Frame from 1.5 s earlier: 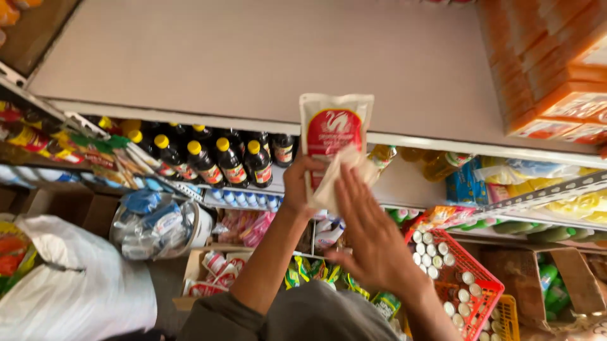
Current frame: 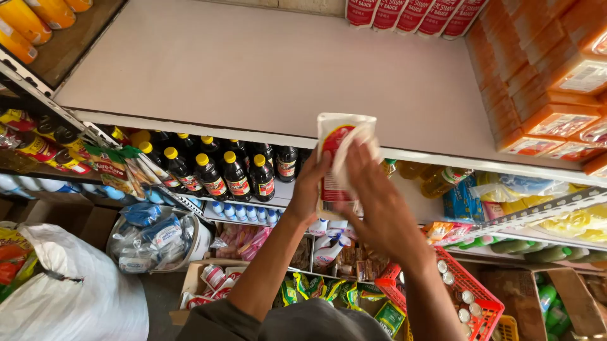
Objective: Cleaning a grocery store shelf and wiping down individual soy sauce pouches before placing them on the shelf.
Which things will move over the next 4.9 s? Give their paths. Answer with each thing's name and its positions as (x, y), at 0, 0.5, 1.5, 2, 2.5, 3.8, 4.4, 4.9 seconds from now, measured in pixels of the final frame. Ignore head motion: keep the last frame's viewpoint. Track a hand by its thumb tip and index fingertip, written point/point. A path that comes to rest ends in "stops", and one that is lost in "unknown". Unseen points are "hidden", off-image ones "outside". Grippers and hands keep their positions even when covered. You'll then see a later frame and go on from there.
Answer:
white wiping cloth: (355, 159) (338, 182) (355, 166) (370, 144) (358, 154) (379, 162) (369, 123) (364, 118)
red and white soy sauce pouch: (343, 161) (330, 155) (349, 160) (352, 168) (346, 150) (366, 139) (366, 155) (369, 159)
left hand: (330, 152)/(344, 136) (324, 139)/(329, 120) (337, 149)/(350, 129) (345, 150)/(345, 124) (331, 127)/(346, 110) (384, 156)/(357, 105) (341, 139)/(369, 125) (344, 142)/(362, 122)
right hand: (335, 200)/(349, 145) (313, 231)/(315, 189) (341, 212)/(350, 155) (343, 194)/(354, 139) (338, 194)/(344, 143) (360, 190)/(364, 170) (347, 179)/(344, 140) (343, 175)/(342, 134)

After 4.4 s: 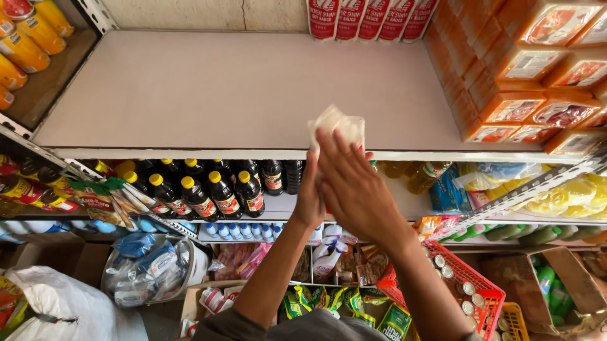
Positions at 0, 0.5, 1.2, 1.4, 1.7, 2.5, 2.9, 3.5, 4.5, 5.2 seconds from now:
white wiping cloth: (334, 131) (329, 127) (318, 167) (339, 123) (322, 168) (344, 162) (335, 129) (374, 106) (367, 104) (375, 107)
red and white soy sauce pouch: (340, 161) (342, 164) (314, 153) (322, 166) (308, 150) (312, 143) (328, 165) (307, 87) (300, 25) (303, 27)
left hand: (313, 149)/(339, 133) (314, 151)/(332, 130) (306, 148)/(313, 130) (314, 145)/(325, 132) (292, 135)/(316, 124) (296, 127)/(306, 110) (319, 139)/(342, 124) (321, 91)/(303, 59) (307, 46)/(290, 24) (290, 55)/(281, 30)
right hand: (321, 185)/(313, 149) (317, 182)/(310, 144) (316, 202)/(307, 167) (333, 166)/(326, 129) (323, 206)/(317, 168) (333, 198)/(333, 166) (320, 175)/(319, 141) (380, 120)/(372, 110) (380, 116)/(364, 106) (386, 116)/(380, 100)

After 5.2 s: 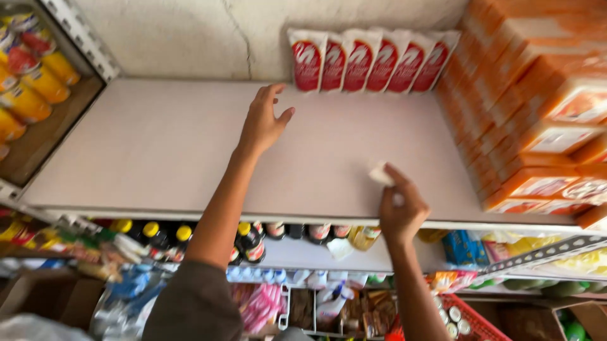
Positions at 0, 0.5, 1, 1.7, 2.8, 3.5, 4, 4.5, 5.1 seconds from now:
white wiping cloth: (382, 174) (321, 245) (272, 294) (289, 305) (398, 266) (340, 276) (338, 248) (333, 239) (302, 254)
red and white soy sauce pouch: hidden hidden outside outside (304, 303) (334, 262) (322, 274) (323, 264) (310, 249)
left hand: (291, 112)/(282, 87) (179, 313)/(168, 303) outside outside (296, 330)/(309, 269) (322, 264)/(338, 254) (319, 263)/(329, 244) (312, 251)/(328, 233) (274, 246)/(322, 229)
right hand: (394, 183)/(387, 167) (330, 247)/(331, 231) (276, 293)/(274, 277) (293, 304)/(292, 293) (406, 285)/(415, 258) (327, 328)/(322, 290) (325, 306)/(335, 248) (315, 299)/(323, 243) (274, 319)/(282, 263)

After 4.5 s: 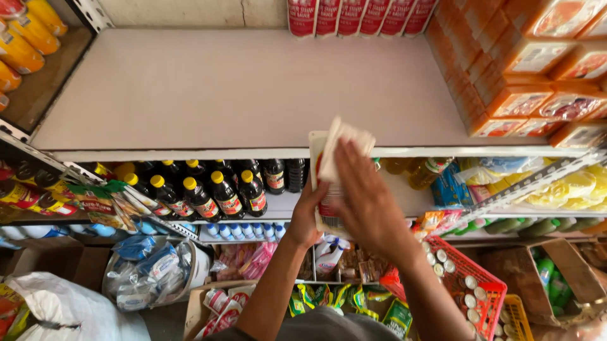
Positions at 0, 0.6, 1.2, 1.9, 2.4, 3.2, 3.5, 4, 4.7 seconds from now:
white wiping cloth: (343, 150) (315, 167) (313, 185) (325, 175) (325, 169) (328, 171) (340, 123) (336, 161) (372, 193)
red and white soy sauce pouch: (332, 183) (320, 167) (305, 157) (301, 141) (301, 143) (309, 148) (333, 171) (320, 153) (347, 160)
left hand: (320, 177)/(332, 163) (285, 171)/(328, 157) (275, 151)/(318, 139) (290, 145)/(310, 127) (292, 145)/(295, 128) (294, 145)/(302, 125) (326, 162)/(327, 138) (314, 156)/(309, 139) (333, 155)/(323, 135)
right hand: (329, 204)/(334, 153) (292, 226)/(297, 174) (296, 243)/(297, 197) (314, 218)/(323, 171) (312, 210)/(314, 165) (311, 220)/(315, 173) (323, 178)/(330, 126) (319, 200)/(326, 156) (365, 198)/(354, 188)

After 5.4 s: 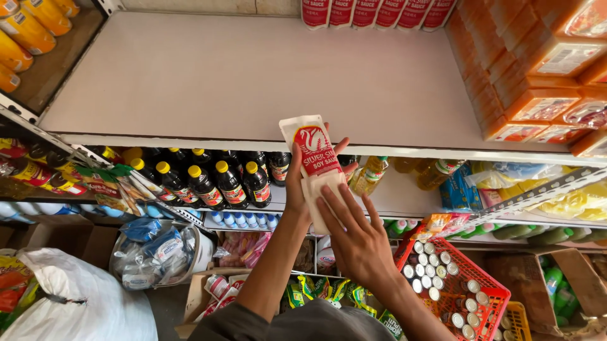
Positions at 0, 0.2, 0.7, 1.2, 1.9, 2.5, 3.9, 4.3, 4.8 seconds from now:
white wiping cloth: (325, 199) (329, 176) (324, 186) (336, 140) (318, 200) (325, 185) (322, 139) (327, 170) (322, 180)
red and white soy sauce pouch: (313, 161) (327, 168) (321, 172) (321, 180) (304, 162) (313, 159) (326, 171) (328, 175) (318, 168)
left hand: (297, 144)/(324, 126) (309, 153)/(349, 145) (318, 162)/(329, 134) (315, 165)/(334, 144) (290, 152)/(324, 128) (294, 139)/(328, 120) (310, 152)/(324, 127) (309, 154)/(328, 132) (296, 140)/(329, 131)
right hand: (332, 227)/(316, 199) (322, 216)/(316, 175) (308, 224)/(315, 173) (306, 186)/(324, 136) (313, 239)/(317, 185) (319, 223)/(319, 175) (314, 185)/(311, 141) (320, 207)/(317, 163) (328, 226)/(325, 174)

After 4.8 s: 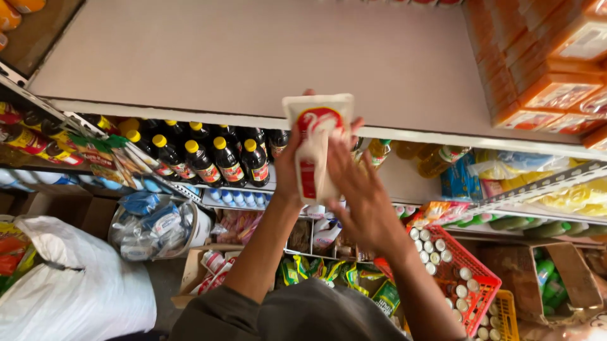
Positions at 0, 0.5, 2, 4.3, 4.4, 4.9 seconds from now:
white wiping cloth: (321, 159) (317, 190) (358, 94) (335, 233) (335, 229) (315, 197)
red and white soy sauce pouch: (318, 147) (311, 138) outside hidden hidden hidden
red and white soy sauce pouch: hidden hidden hidden (212, 284) (207, 275) (204, 197)
left hand: (296, 116)/(332, 108) (296, 123)/(326, 105) outside (239, 275)/(235, 272) (231, 278)/(228, 266) (196, 202)/(204, 197)
right hand: (324, 207)/(324, 153) (333, 204)/(324, 189) (379, 103)/(366, 95) (340, 238)/(339, 227) (343, 238)/(344, 235) (325, 210)/(324, 203)

